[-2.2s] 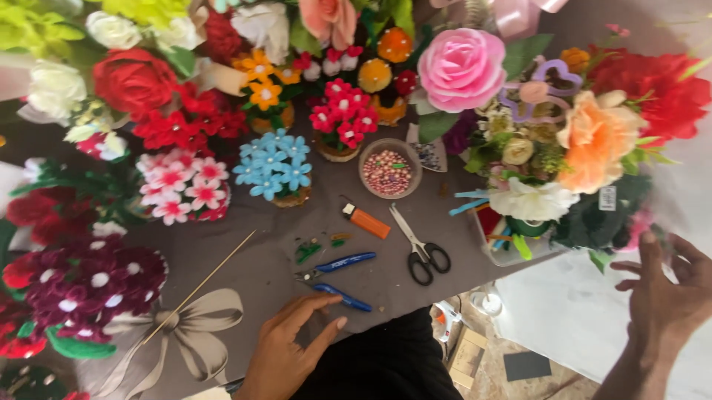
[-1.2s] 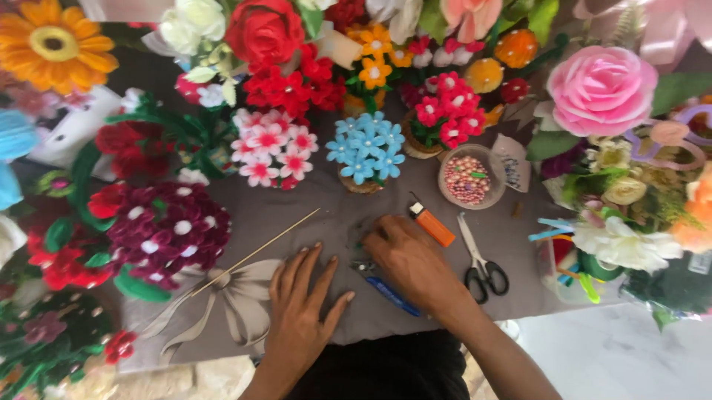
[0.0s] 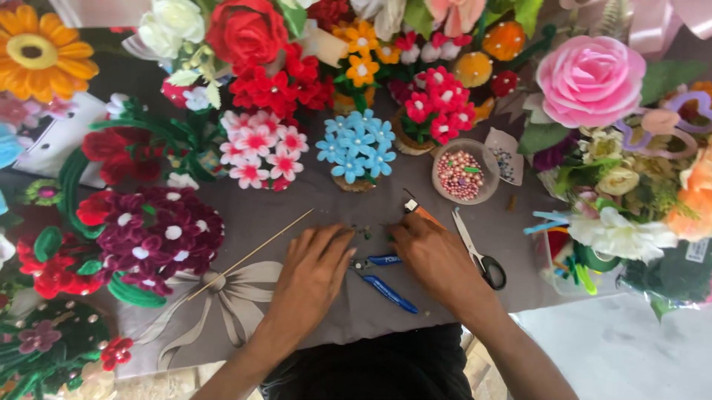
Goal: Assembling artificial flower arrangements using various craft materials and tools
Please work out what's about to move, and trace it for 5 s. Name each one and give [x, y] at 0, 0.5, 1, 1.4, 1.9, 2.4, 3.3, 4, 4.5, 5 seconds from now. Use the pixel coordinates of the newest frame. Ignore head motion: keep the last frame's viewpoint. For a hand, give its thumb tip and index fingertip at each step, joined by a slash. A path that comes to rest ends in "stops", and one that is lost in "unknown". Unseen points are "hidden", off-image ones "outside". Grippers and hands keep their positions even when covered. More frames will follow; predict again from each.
blue-handled wire cutters: [379, 277] [379, 277] [395, 278] [396, 274] [297, 247] [280, 254] stops
orange lighter: [423, 213] [423, 213] [423, 213] [441, 229] [491, 234] [494, 229] stops
left hand: [352, 254]/[353, 234] [361, 247]/[361, 228] [401, 308]/[396, 250] [409, 307]/[398, 254] [325, 266]/[290, 221] [304, 264]/[260, 227] [355, 312]/[347, 286] [380, 312]/[373, 289] [398, 371]/[397, 354] [417, 356]/[415, 343]
right hand: [394, 245]/[394, 235] [497, 272]/[501, 259] [454, 258]/[462, 237] [447, 249]/[455, 234] [481, 254]/[497, 234] [363, 242]/[362, 230] [359, 239]/[356, 229] [494, 367]/[486, 378] [505, 314]/[508, 320] [500, 315]/[505, 316]

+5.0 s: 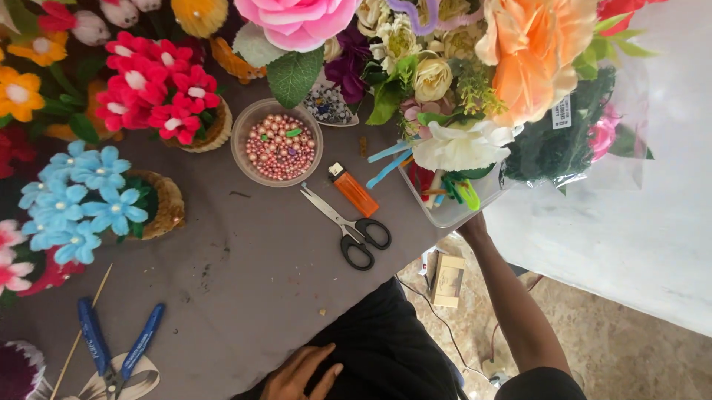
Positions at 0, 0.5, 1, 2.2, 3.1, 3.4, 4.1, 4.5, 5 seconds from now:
small white paper cup: hidden hidden hidden [200, 341] [200, 320] stops
left hand: [339, 363]/[335, 346] [333, 355]/[326, 338] [336, 350]/[328, 333] [206, 343]/[188, 314] [193, 316]/[158, 316] [196, 361]/[187, 360] [407, 368]/[404, 345] [402, 365]/[399, 339] [401, 363]/[397, 336]
right hand: [444, 237]/[449, 236] [441, 231]/[448, 223] [437, 230]/[448, 216] [412, 307]/[414, 305] [454, 195]/[458, 198] [466, 227]/[469, 233] [422, 289]/[427, 266] [424, 295]/[424, 264] [415, 292]/[425, 262]

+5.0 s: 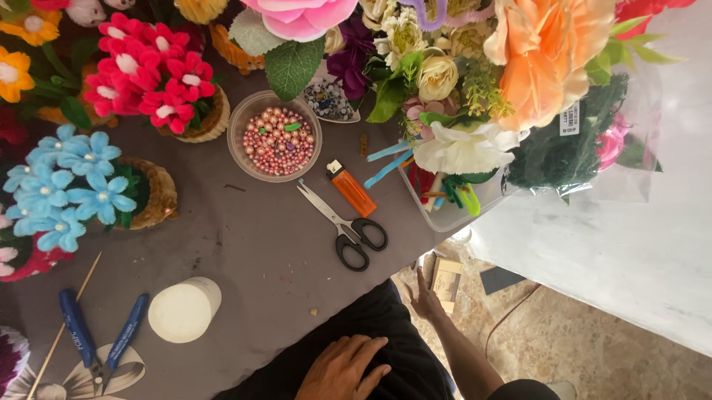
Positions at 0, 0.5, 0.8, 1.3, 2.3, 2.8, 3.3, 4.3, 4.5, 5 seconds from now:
wide printed cardboard strip: hidden hidden hidden hidden hidden hidden [319, 299] [243, 259] [244, 267] [244, 267]
left hand: [387, 366]/[386, 339] [386, 366]/[386, 339] [390, 364]/[387, 336] [387, 363]/[386, 336] [397, 379]/[397, 347] outside/[382, 390] outside outside/[63, 393] outside/[64, 379] [118, 382]/[73, 356]
right hand: [408, 293]/[420, 264] [413, 294]/[417, 269] [454, 286]/[457, 292] [457, 221]/[458, 227] [471, 336]/[471, 335] unknown

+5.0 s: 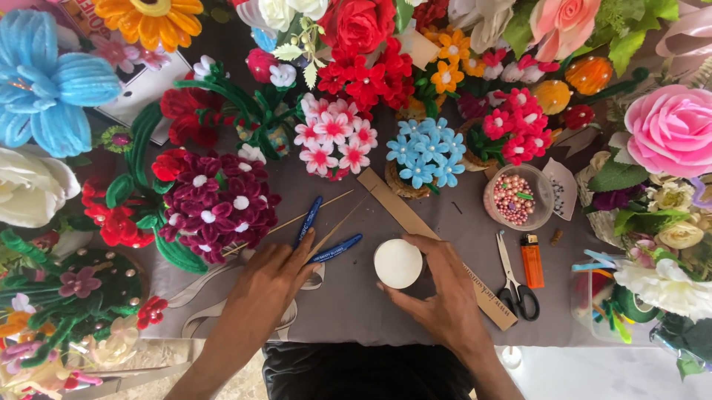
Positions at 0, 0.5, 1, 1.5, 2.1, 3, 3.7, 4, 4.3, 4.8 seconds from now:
small white paper cup: [398, 263] [418, 260] [425, 274] [433, 254] [415, 262] [438, 259] [438, 231] [388, 238] [400, 271] [393, 277]
small pot of light blue flowers: [425, 156] [425, 156] [425, 156] [425, 156] [425, 156] [425, 156] [425, 156] [425, 156] [426, 155] [435, 144]
left hand: [317, 271]/[313, 233] [328, 270]/[321, 238] [436, 289]/[429, 243] [438, 253]/[442, 223] [418, 252]/[422, 233] [445, 251]/[448, 229] [443, 232]/[445, 203] [391, 233]/[393, 211] [403, 266]/[405, 243] [396, 276]/[398, 252]
right hand: [384, 285]/[404, 239] [415, 287]/[426, 237] [421, 310]/[446, 247] [447, 253]/[446, 222] [418, 294]/[438, 235] [425, 273]/[460, 231] [421, 249]/[455, 206] [439, 230]/[454, 204] [404, 199]/[443, 155] [406, 180]/[427, 165]

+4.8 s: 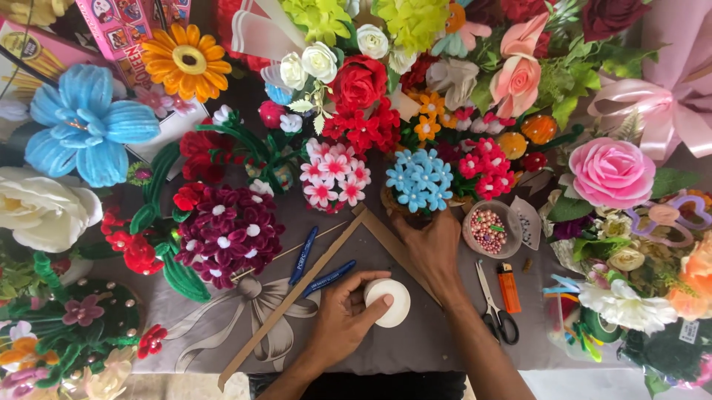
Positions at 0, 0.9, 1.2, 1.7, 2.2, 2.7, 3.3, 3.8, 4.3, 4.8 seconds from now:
small white paper cup: [386, 302] [388, 304] [389, 303] [373, 280] [381, 262] [399, 267] [407, 251] stops
wide printed cardboard strip: [419, 276] [419, 276] [419, 276] [423, 276] [428, 264] [480, 299] [462, 267] [466, 261] [458, 266] [446, 264]
small pot of light blue flowers: [419, 182] [414, 169] stops
left hand: [390, 298]/[390, 278] [392, 300]/[392, 280] [392, 300]/[392, 280] [383, 293]/[378, 265] [391, 287]/[385, 254] [409, 285]/[394, 253] [450, 299]/[448, 317] [443, 278]/[430, 314] [442, 282]/[430, 311] [436, 282]/[434, 306]
right hand: [396, 213]/[413, 200] [393, 202]/[412, 193] [393, 202]/[411, 200] [394, 258]/[402, 238] [411, 251]/[412, 248] [475, 282]/[483, 279] [492, 239]/[484, 227] [436, 268]/[424, 259] [433, 268]/[427, 262] [430, 265]/[423, 265]

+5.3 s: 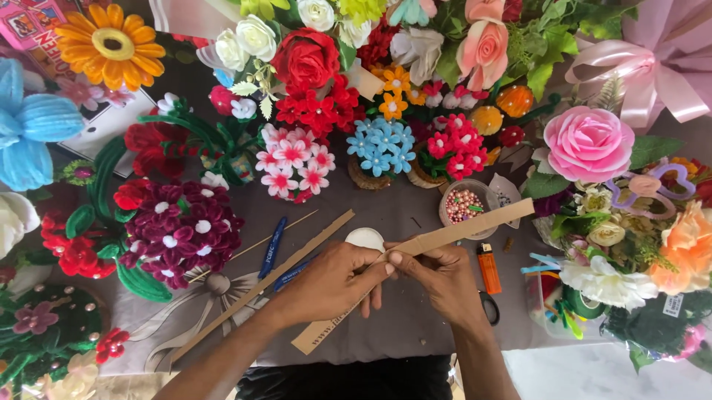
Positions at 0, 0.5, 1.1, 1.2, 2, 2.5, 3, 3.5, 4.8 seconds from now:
wide printed cardboard strip: [406, 251] [406, 251] [391, 250] [388, 250] [378, 266] [377, 266] [371, 269] [369, 272] [350, 289]
left hand: [392, 264]/[390, 294] [394, 266]/[386, 301] [392, 255]/[389, 287] [394, 252]/[391, 284] [399, 252]/[393, 284] [399, 249]/[395, 277] [392, 251]/[394, 274] [396, 248]/[394, 272] [403, 248]/[399, 269]
right hand: [394, 256]/[385, 252] [396, 254]/[397, 251] [394, 243]/[392, 239] [393, 243]/[391, 240] [395, 240]/[393, 236] [404, 243]/[402, 235] [405, 235]/[403, 231] [401, 235]/[400, 237] [403, 241]/[403, 231]

